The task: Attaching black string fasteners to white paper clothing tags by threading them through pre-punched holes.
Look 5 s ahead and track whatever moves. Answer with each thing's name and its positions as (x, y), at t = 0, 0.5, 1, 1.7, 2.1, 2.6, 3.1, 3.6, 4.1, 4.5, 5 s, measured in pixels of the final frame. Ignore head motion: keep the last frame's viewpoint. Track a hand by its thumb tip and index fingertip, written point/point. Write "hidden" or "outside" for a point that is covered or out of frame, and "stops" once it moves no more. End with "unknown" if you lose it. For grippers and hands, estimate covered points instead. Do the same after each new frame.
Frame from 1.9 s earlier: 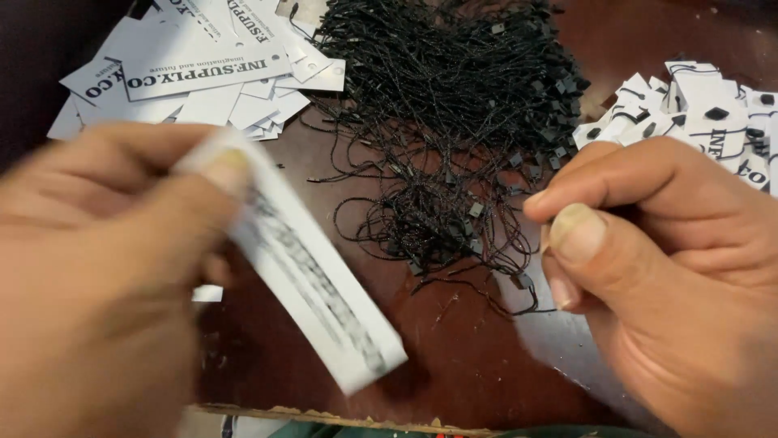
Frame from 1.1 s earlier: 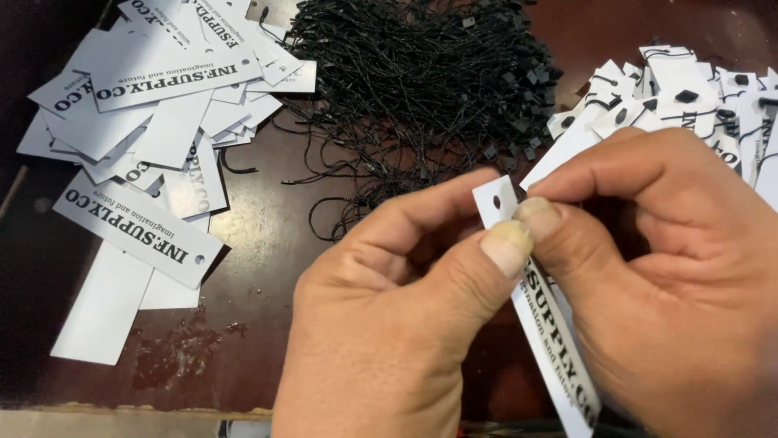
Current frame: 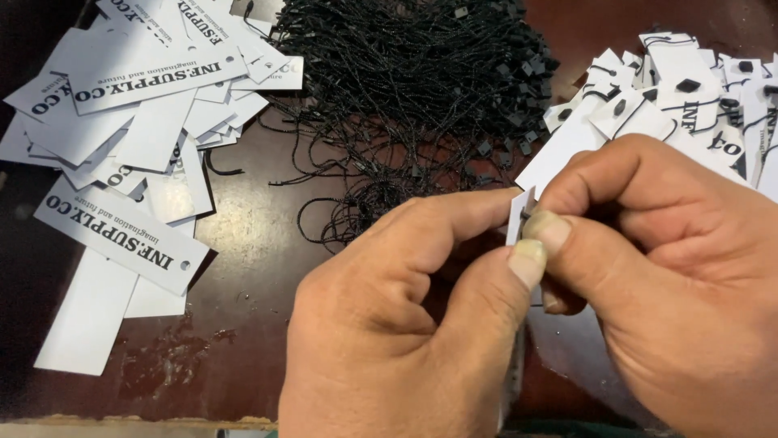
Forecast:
white paper clothing tag: (520, 298) (558, 328) (544, 338) (584, 238) (579, 264) (525, 260) (544, 271) (549, 266) (544, 276) (617, 206) (624, 203)
black string fastener: (531, 204) hidden hidden (532, 198) (541, 202) (509, 190) (508, 211) (505, 207) (486, 197) (578, 145) (600, 150)
left hand: (524, 206)/(521, 203) (492, 234)/(480, 243) (520, 241)/(474, 253) (308, 153)/(301, 191) (522, 242)/(517, 242) (488, 234)/(492, 236) (494, 232)/(490, 235) (490, 235)/(485, 249) (489, 232)/(483, 248) (438, 233)/(436, 245) (305, 211)/(304, 221)
right hand: (524, 226)/(521, 232) (544, 235)/(530, 241) (546, 248)/(529, 246) (574, 167)/(558, 153) (574, 185)/(532, 189) (524, 263)/(504, 211) (544, 218)/(531, 200) (549, 212)/(531, 179) (523, 235)/(510, 211) (613, 164)/(617, 117) (530, 194)/(504, 167)

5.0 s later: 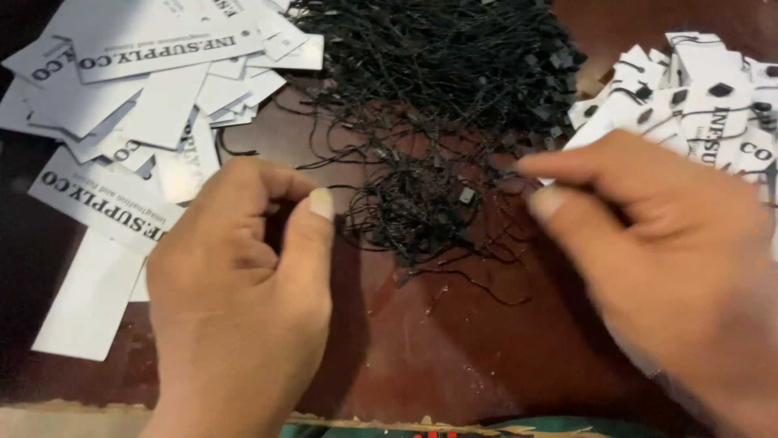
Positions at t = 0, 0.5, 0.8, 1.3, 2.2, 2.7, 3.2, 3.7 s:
white paper clothing tag: (657, 202) (676, 198) stops
black string fastener: (624, 147) (647, 154) stops
black string fastener: hidden (454, 233) (517, 179) (496, 178) (505, 242) (559, 248) (557, 240) (568, 250)
left hand: (317, 200)/(315, 210) (327, 212)/(317, 216) (522, 250)/(514, 103) (382, 167)/(388, 187) (452, 233)/(471, 230) (554, 272)/(575, 227) (550, 269)/(551, 239) (531, 244)/(503, 269)
right hand: (550, 191)/(523, 162) (468, 233)/(466, 236) (571, 177)/(566, 169) (681, 165)/(666, 153) (543, 238)/(517, 225) (583, 243)/(571, 214) (575, 235)/(565, 217) (562, 231)/(546, 224)

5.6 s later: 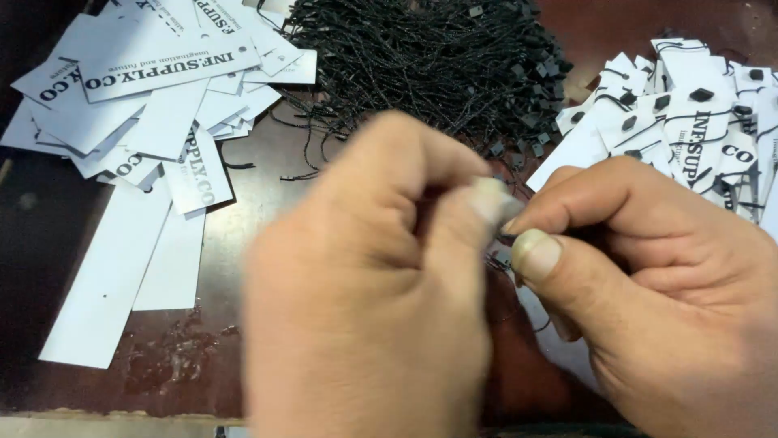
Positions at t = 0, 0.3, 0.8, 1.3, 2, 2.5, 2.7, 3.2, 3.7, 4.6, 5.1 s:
white paper clothing tag: hidden (532, 313) (582, 336) (592, 358) (602, 228) (585, 280) (586, 290) (574, 271) (590, 274) (553, 273) (570, 257)
black string fastener: (504, 249) (550, 214) hidden hidden (536, 192) (565, 217) (560, 220) (548, 221) (561, 209) (508, 208) (538, 219)
right hand: (522, 239)/(524, 235) (541, 226)/(546, 230) (541, 243)/(539, 248) (570, 245)/(513, 260) (603, 166)/(604, 137) (586, 197)/(550, 189) (589, 205)/(556, 187) (598, 196)/(574, 211) (602, 199)/(552, 197) (562, 221)/(519, 209) (599, 204)/(569, 165)

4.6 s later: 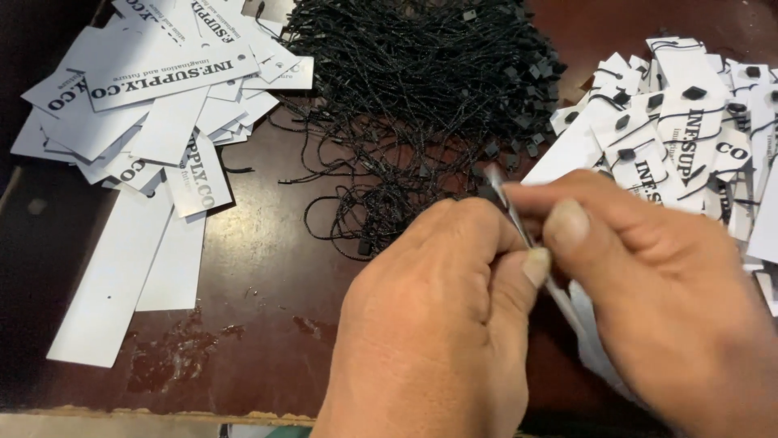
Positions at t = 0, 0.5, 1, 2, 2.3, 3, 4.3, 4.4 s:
white paper clothing tag: (541, 262) (559, 247) hidden hidden hidden hidden (747, 170) (747, 170)
black string fastener: (496, 198) (529, 211) hidden hidden hidden hidden (731, 130) (731, 130)
black string fastener: hidden hidden hidden hidden (430, 210) (444, 218) (498, 182) (512, 180)
left hand: (528, 259)/(505, 270) (488, 242)/(495, 244) (295, 210)/(295, 187) (357, 229)/(353, 219) (355, 228)/(350, 218) (354, 226)/(351, 218) (460, 198)/(459, 210) (456, 195)/(455, 203)
right hand: (550, 212)/(509, 201) (586, 194)/(558, 157) (631, 150)/(621, 110) (452, 186)/(455, 195) (435, 213)/(438, 205) (461, 200)/(472, 208) (521, 183)/(563, 174) (548, 172)/(594, 167)

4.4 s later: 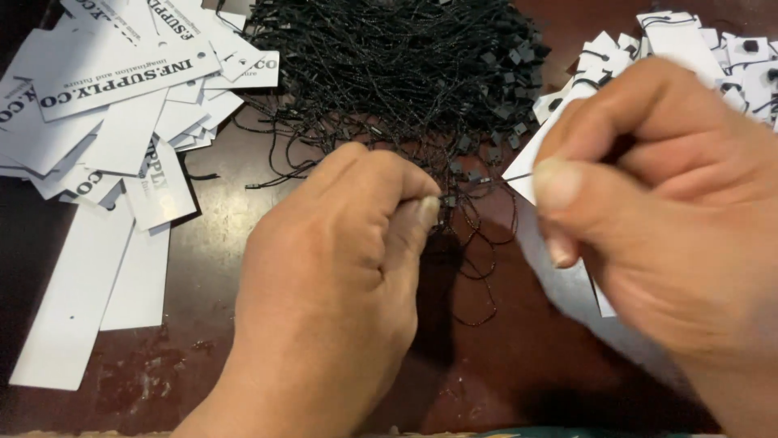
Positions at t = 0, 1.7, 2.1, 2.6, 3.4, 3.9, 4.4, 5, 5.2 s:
white paper clothing tag: (129, 75) (129, 75) (129, 75) (129, 75) (170, 122) (337, 202) (473, 270) (521, 269) (534, 361)
black string fastener: (486, 186) hidden (484, 273) (466, 255) (444, 276) (467, 243) (503, 229) (539, 302) (532, 282)
left hand: (429, 203)/(429, 211) (546, 275)/(477, 301) (520, 169)/(517, 127) (198, 173)/(129, 145) (185, 136)/(149, 110) (297, 214)/(325, 184) (463, 267)/(483, 225) (486, 261)/(482, 225) (472, 252)/(458, 222)
right hand: (525, 176)/(572, 170) outside/(316, 49) (519, 247)/(472, 261) (478, 260)/(481, 263) (451, 278)/(451, 292) (478, 252)/(474, 251) (507, 225)/(515, 225) (527, 230)/(533, 235) (535, 228)/(538, 235)

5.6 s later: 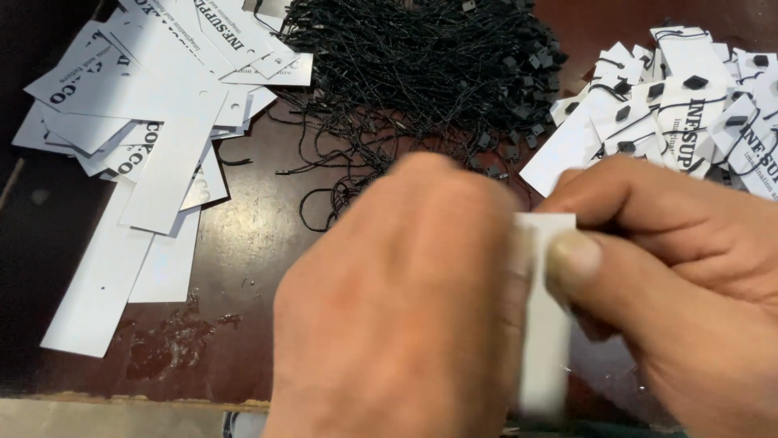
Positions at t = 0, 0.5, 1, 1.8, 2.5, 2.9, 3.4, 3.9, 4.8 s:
white paper clothing tag: (547, 310) (562, 238) (630, 255) (621, 227) (588, 267) (567, 256) (545, 235) (690, 130) (668, 295)
black string fastener: (543, 233) (530, 190) (562, 221) (601, 202) (545, 210) (533, 230) (526, 205) (660, 80) hidden
left hand: (505, 225)/(475, 210) (269, 135)/(271, 185) (536, 263)/(485, 295) (538, 246)/(538, 255) (570, 277)/(575, 273) (528, 273)/(530, 282) (514, 242)/(519, 266) (360, 225)/(344, 248) (315, 226)/(309, 238)
right hand: (564, 202)/(554, 213) (603, 157)/(602, 151) (602, 219)/(589, 157) (632, 176)/(611, 154) (580, 240)/(563, 208) (582, 236)/(551, 218) (568, 227)/(550, 218) (713, 81)/(685, 73) (435, 234)/(436, 226)

